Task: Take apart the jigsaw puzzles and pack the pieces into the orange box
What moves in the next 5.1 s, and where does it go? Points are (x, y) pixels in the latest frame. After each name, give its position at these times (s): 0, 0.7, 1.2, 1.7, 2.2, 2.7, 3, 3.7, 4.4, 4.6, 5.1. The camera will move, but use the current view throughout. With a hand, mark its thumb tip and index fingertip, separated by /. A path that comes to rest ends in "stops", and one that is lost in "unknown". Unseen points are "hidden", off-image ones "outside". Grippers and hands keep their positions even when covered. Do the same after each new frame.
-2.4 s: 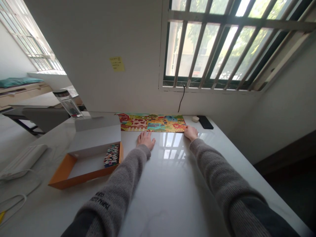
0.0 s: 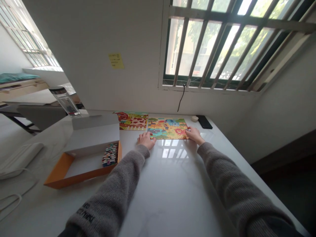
safari animal jigsaw puzzle: (167, 129) (168, 163) (166, 168) (169, 168) stops
stack of jigsaw pieces: hidden hidden hidden hidden (149, 182) (136, 171) (136, 171) (136, 168) (139, 170) (142, 177) (145, 177)
left hand: (154, 138)/(152, 136) (140, 186)/(140, 178) (139, 190)/(142, 184) (141, 182)/(142, 178) (144, 180)/(153, 169) (140, 169)/(136, 169) (138, 168)/(135, 169) (139, 166)/(135, 166) (141, 169)/(141, 166) (142, 170)/(148, 169) (142, 179)/(144, 175)
right hand: (186, 131)/(188, 129) (200, 171)/(196, 165) (185, 177)/(181, 173) (148, 194)/(147, 187) (157, 174)/(157, 181) (149, 188)/(148, 182) (148, 194)/(146, 185) (152, 186)/(146, 178) (155, 179)/(149, 167) (150, 182)/(142, 169) (151, 180)/(148, 169)

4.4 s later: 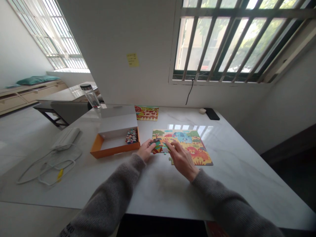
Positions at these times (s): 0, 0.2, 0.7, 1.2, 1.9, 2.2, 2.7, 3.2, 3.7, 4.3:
stack of jigsaw pieces: (157, 146) (159, 150) (161, 152) (153, 152) (153, 152) (153, 152) (153, 151) (154, 151) (156, 154) (160, 152)
left hand: (158, 144)/(157, 144) (160, 144)/(163, 146) (158, 153)/(160, 150) (151, 152)/(155, 149) (152, 151)/(155, 148) (152, 150)/(154, 148) (151, 149)/(152, 149) (152, 148)/(151, 149) (158, 149)/(160, 146) (160, 152)/(159, 149)
right hand: (170, 151)/(164, 143) (166, 154)/(159, 144) (166, 154)/(163, 146) (165, 153)/(164, 148) (165, 150)/(163, 148) (164, 154)/(162, 146) (164, 146)/(158, 141) (165, 148)/(161, 144) (165, 153)/(154, 143) (164, 154)/(166, 152)

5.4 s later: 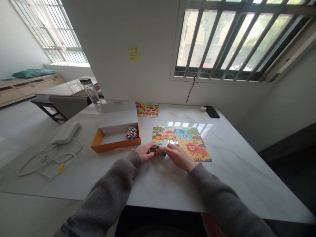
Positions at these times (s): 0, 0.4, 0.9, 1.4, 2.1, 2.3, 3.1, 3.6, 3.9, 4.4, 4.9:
green and yellow jigsaw piece: hidden (175, 156) (175, 156) (175, 156) (175, 155) (174, 154) (172, 144) (162, 150) hidden hidden hidden
left hand: (155, 153)/(158, 150) (156, 153)/(157, 150) (155, 151)/(157, 144) stops
right hand: (167, 153)/(159, 149) (181, 142)/(177, 143) (177, 153)/(172, 145) (172, 146)/(172, 143) (179, 159)/(176, 154) (177, 159)/(174, 155) (175, 146)/(171, 146) (170, 151)/(162, 152) (170, 151)/(168, 142) (168, 151)/(169, 153) (177, 145)/(174, 143)

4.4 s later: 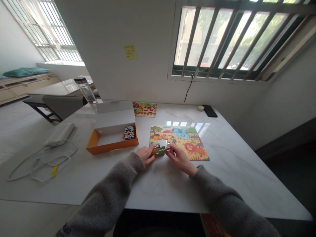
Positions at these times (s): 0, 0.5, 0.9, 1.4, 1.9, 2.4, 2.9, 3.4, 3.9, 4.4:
yellow patterned jigsaw piece: hidden (172, 145) (171, 142) (169, 145) (161, 151) hidden hidden hidden hidden hidden
right hand: (166, 151)/(167, 154) (176, 145)/(172, 143) (172, 150)/(169, 138) (173, 142)/(174, 145) (164, 155)/(166, 156) (173, 141)/(173, 142) (172, 140)/(168, 136) (169, 137)/(168, 137) (172, 136)/(170, 135) (172, 135)/(170, 135)

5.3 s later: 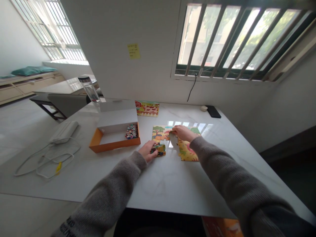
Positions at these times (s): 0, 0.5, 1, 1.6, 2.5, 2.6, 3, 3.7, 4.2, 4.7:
yellow and blue jigsaw piece: (172, 136) (172, 135) (174, 141) (172, 145) hidden hidden hidden hidden hidden hidden
yellow jigsaw piece: (185, 157) (185, 157) (185, 157) (185, 157) (185, 157) (185, 156) (183, 153) (164, 150) (162, 151) hidden
left hand: (156, 152)/(157, 148) (156, 152)/(157, 148) (157, 149)/(156, 146) (161, 150)/(159, 146) (160, 157)/(162, 151) (160, 157)/(161, 151) (160, 157)/(161, 151) (160, 156)/(161, 151) (160, 158)/(161, 151) (162, 159)/(163, 152)
right hand: (173, 132)/(174, 134) (173, 131)/(174, 133) (173, 140)/(172, 139) (171, 150)/(169, 142) (187, 151)/(184, 149) (188, 160)/(184, 153) (186, 155)/(180, 151) (172, 154)/(163, 145) (170, 154)/(163, 146) (174, 152)/(168, 145)

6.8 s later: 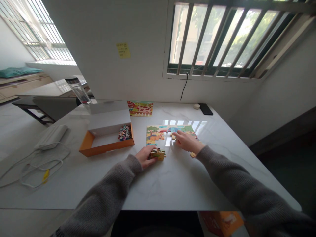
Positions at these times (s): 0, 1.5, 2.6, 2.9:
left hand: (157, 158)/(158, 152) (156, 165)/(157, 150) (157, 158)/(158, 152) (157, 158)/(157, 152)
right hand: (178, 141)/(173, 137) (166, 157)/(160, 149) (174, 135)/(172, 134) (174, 130)/(173, 132)

